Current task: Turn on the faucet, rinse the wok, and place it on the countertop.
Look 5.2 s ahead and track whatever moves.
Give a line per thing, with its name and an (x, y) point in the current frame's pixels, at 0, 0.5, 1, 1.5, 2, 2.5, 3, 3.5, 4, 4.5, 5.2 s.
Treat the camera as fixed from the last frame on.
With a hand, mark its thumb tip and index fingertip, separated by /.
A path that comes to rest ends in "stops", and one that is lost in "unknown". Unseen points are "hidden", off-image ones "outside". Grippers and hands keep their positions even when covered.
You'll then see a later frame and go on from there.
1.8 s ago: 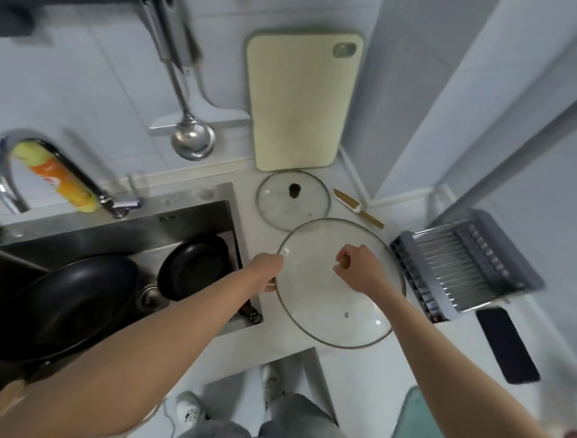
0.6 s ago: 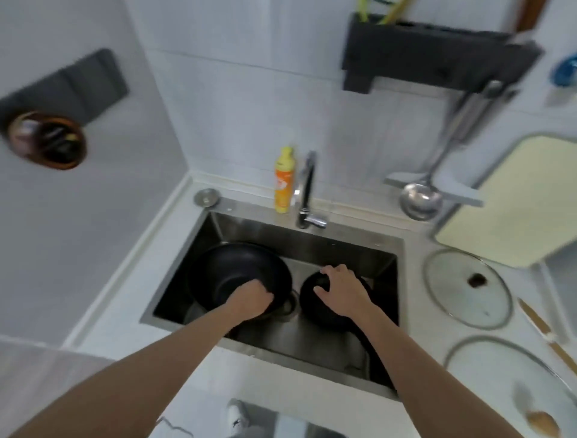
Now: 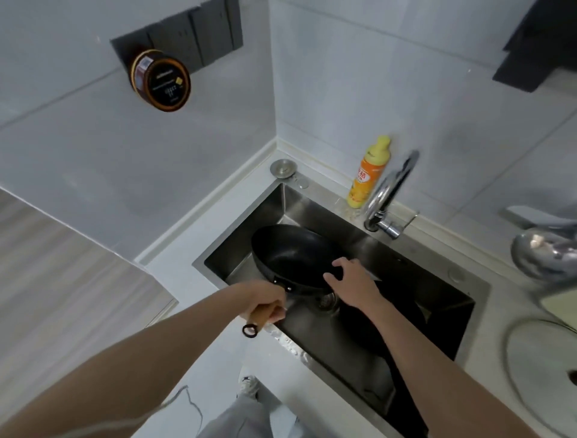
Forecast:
black wok with wooden handle: (296, 258) (308, 257) (309, 257) (309, 260) (295, 267) (292, 286) (297, 285) (308, 278) (311, 278) (319, 278) (343, 260)
left hand: (279, 309)/(279, 310) (322, 284)/(319, 285) (323, 286)/(319, 286) (324, 298)/(322, 298) (289, 334)/(287, 338) (257, 368)/(260, 368) (258, 377)/(254, 376) (251, 386)/(250, 381) (249, 388)/(248, 384) (259, 379)/(253, 379) (246, 398)/(241, 407)
right hand: (325, 274)/(334, 265) (398, 220)/(412, 222) (409, 223)/(405, 230) (365, 282)/(363, 285) (267, 312)/(266, 315) (248, 335)/(238, 347) (241, 334)/(247, 351) (236, 339)/(243, 359) (237, 338)/(243, 357) (252, 342)/(255, 352) (247, 342)/(249, 363)

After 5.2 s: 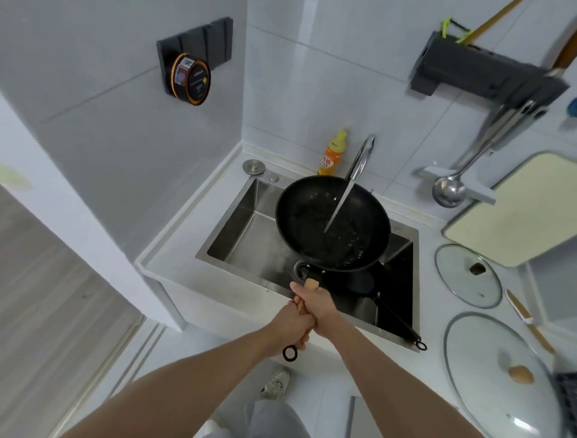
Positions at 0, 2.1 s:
black wok with wooden handle: (333, 223) (303, 237)
left hand: (309, 324)/(310, 327) (291, 305)/(292, 302)
right hand: (288, 291)/(298, 303) (277, 273)/(279, 283)

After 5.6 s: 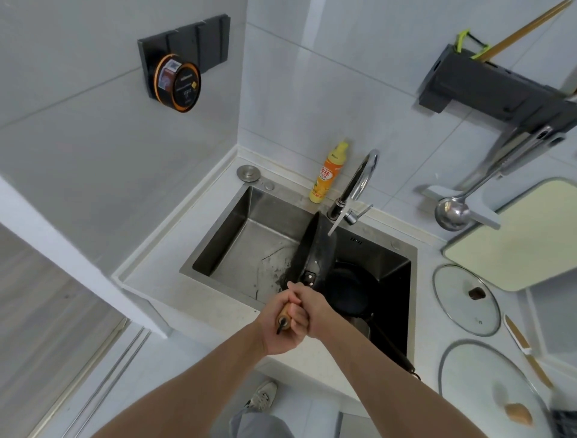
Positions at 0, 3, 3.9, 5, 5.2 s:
black wok with wooden handle: (314, 253) hidden (323, 260) (317, 253) (321, 260)

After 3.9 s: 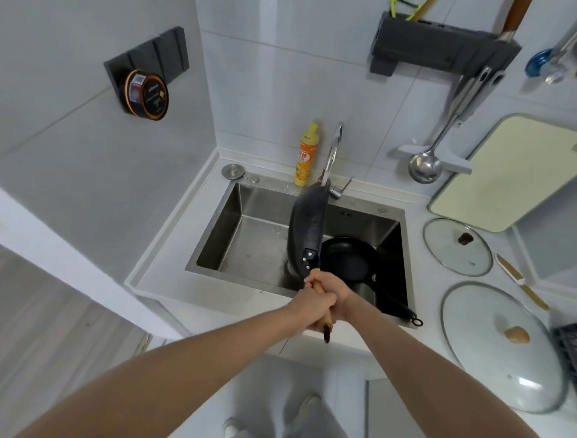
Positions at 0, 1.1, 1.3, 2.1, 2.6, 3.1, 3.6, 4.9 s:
black wok with wooden handle: (308, 228) (302, 224) (307, 228) (330, 228) (361, 221) (383, 240) (497, 353) outside
left hand: (333, 300)/(326, 299) (308, 330)/(311, 326) (311, 321)/(307, 309) (332, 312)/(322, 308) unknown
right hand: (310, 280)/(308, 282) (285, 284)/(289, 295) (288, 278)/(294, 290) (315, 277)/(316, 279) (337, 273)/(338, 278) (356, 292)/(358, 294) (460, 410)/(453, 417) outside

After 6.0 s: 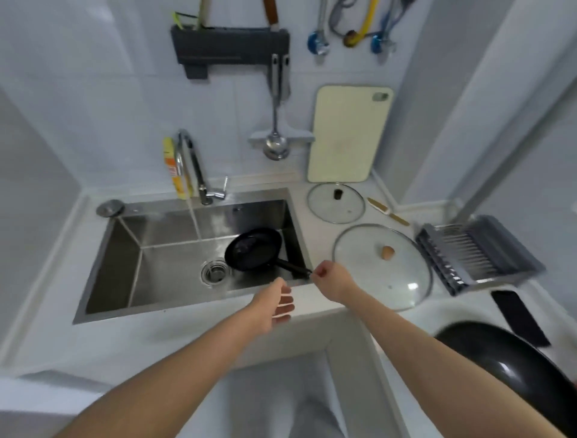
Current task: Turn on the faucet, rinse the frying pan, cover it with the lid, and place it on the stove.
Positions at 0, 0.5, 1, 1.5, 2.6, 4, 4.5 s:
small black frying pan: (253, 249) (253, 250) (233, 241) (189, 235) (177, 248) (176, 234) (184, 252)
left hand: (287, 286)/(293, 292) (264, 259)/(268, 259) (248, 229)/(258, 236) (232, 228)/(233, 230) (230, 237)/(229, 239) (227, 224)/(230, 224) (228, 232)/(230, 240)
right hand: (312, 274)/(314, 278) (287, 264)/(288, 261) (254, 234)/(252, 232) (232, 241)/(232, 242) (234, 245)/(236, 247) (229, 234)/(231, 234) (233, 241)/(234, 246)

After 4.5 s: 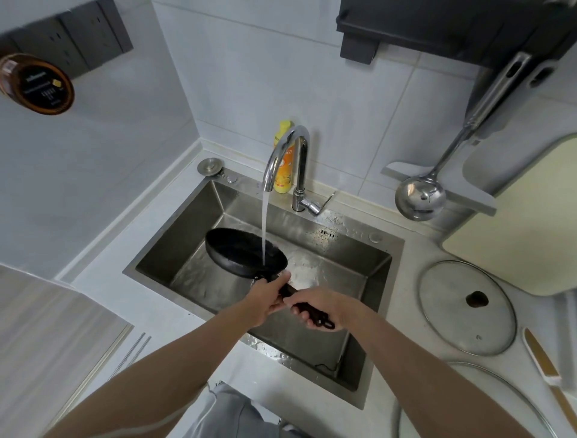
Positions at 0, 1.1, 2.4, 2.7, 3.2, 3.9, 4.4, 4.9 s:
small black frying pan: (246, 253) (258, 260) (259, 246) (261, 246) (260, 239) (271, 263) (274, 250) (254, 245)
left hand: (290, 275)/(288, 284) (292, 287)/(297, 290) (297, 273)/(302, 275) (300, 265)/(291, 282) (289, 257)/(288, 264) (317, 296)/(318, 302) (312, 287)/(314, 289) (294, 285)/(299, 284)
right hand: (284, 303)/(282, 307) (298, 303)/(297, 298) (298, 304)/(296, 301) (291, 298)/(291, 300) (283, 271)/(284, 274) (320, 303)/(321, 319) (315, 306)/(324, 313) (294, 301)/(307, 316)

